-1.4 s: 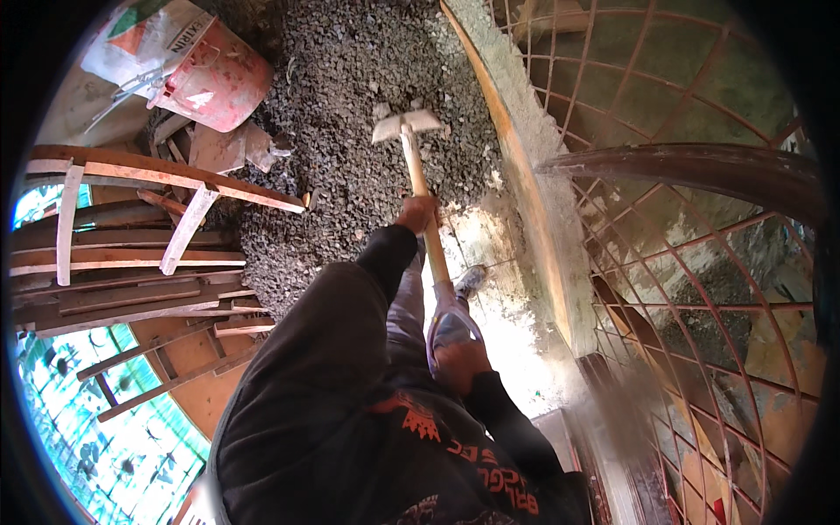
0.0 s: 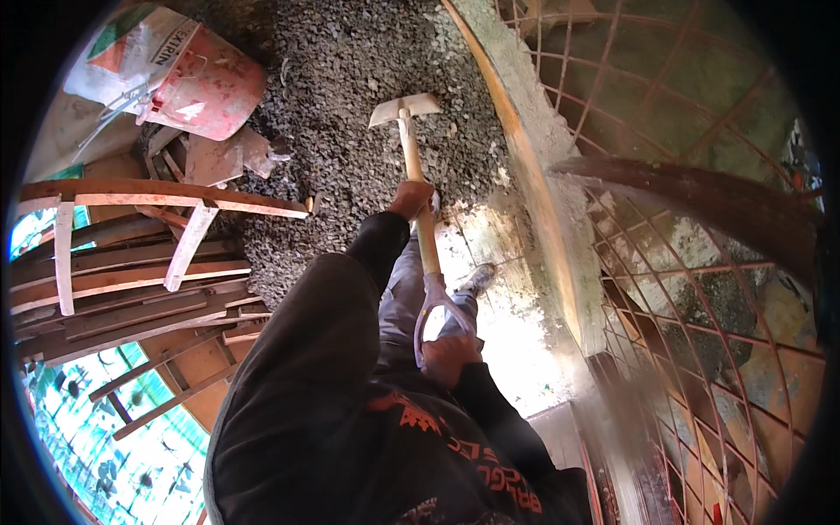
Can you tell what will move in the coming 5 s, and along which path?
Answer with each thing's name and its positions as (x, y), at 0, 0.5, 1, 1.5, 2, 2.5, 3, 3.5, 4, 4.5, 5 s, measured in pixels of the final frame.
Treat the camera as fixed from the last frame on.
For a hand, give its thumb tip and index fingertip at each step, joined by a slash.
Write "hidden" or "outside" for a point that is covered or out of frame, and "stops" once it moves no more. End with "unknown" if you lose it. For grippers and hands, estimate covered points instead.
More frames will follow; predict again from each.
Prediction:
shovel with wooden shaft and purple handle: (424, 218) (451, 274) (453, 211) (450, 168) (450, 228) (465, 310) (474, 361) (458, 331) (446, 305) (450, 272) (460, 269)
left hand: (432, 190)/(429, 196) (460, 258)/(458, 262) (461, 182)/(456, 187) (462, 146)/(456, 156) (463, 205)/(459, 211) (472, 280)/(470, 282) (477, 363)/(480, 363) (461, 326)/(458, 330) (456, 318)/(453, 318) (458, 273)/(458, 279) (466, 258)/(465, 259)
right hand: (426, 360)/(433, 356) (464, 411)/(469, 406) (460, 354)/(467, 349) (435, 312)/(447, 309) (424, 371)/(434, 366) (465, 432)/(471, 424) (511, 445)/(496, 452) (483, 410)/(469, 414) (469, 403)/(454, 404) (475, 364)/(461, 363) (491, 346)/(481, 347)

